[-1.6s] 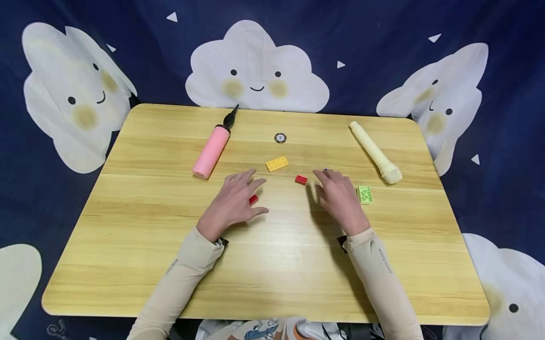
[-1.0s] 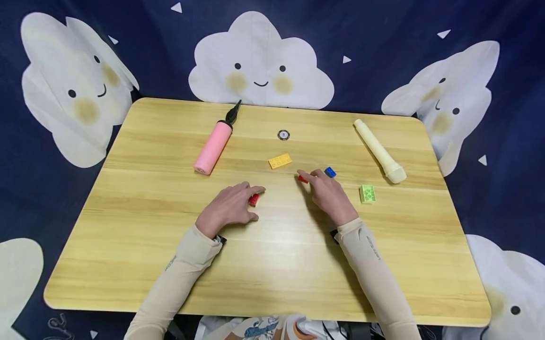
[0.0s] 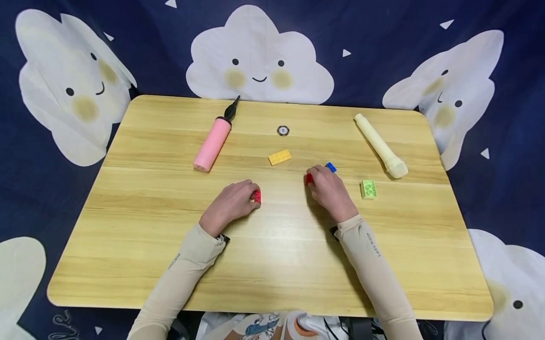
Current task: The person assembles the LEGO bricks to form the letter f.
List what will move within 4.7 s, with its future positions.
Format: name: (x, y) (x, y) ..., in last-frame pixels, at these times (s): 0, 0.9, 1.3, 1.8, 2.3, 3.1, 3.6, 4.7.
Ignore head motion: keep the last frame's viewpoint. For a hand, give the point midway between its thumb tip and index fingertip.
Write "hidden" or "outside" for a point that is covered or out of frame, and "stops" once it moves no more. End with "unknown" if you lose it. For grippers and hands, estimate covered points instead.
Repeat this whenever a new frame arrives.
red LEGO brick: (256, 196) (267, 196) (276, 194) stops
red LEGO brick: (309, 178) (294, 180) (288, 185) (281, 194) stops
left hand: (255, 203) (265, 201) (273, 199) (275, 198) (276, 198) (278, 194) (280, 196) (279, 199)
right hand: (308, 179) (293, 182) (286, 188) (278, 195) (278, 194) (278, 193) (280, 194) (280, 162)

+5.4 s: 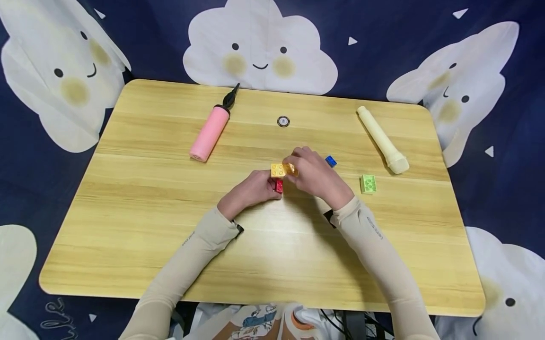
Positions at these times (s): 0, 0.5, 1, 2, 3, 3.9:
flat yellow LEGO brick: (283, 170) (282, 181) stops
right hand: (284, 171) (284, 184) (283, 186) (283, 188) (321, 154) (327, 165)

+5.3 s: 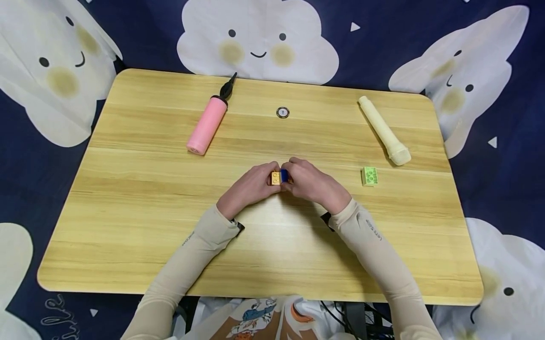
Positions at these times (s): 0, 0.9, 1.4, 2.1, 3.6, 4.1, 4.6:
flat yellow LEGO brick: (278, 178) (277, 177) (275, 177) (276, 177) (288, 180) stops
light green LEGO brick: (370, 176) (370, 176) (370, 176) (370, 176) (370, 177) (357, 173) (340, 170)
right hand: (281, 180) (280, 181) (280, 181) (279, 180) (366, 174) (353, 169) (333, 165)

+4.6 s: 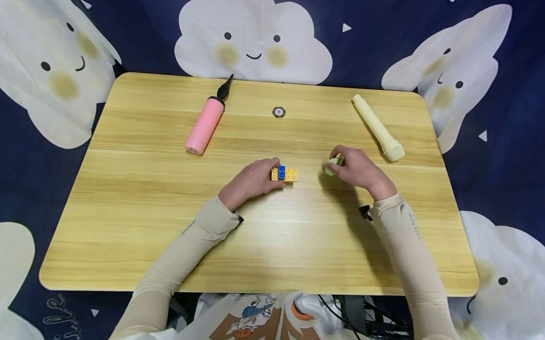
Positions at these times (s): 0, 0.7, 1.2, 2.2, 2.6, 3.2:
flat yellow LEGO brick: (286, 175) (286, 176) (278, 177) (275, 174) stops
light green LEGO brick: (334, 165) (300, 166) (288, 167) stops
right hand: (328, 162) (302, 167) (287, 170) (284, 174) (284, 174) (286, 169)

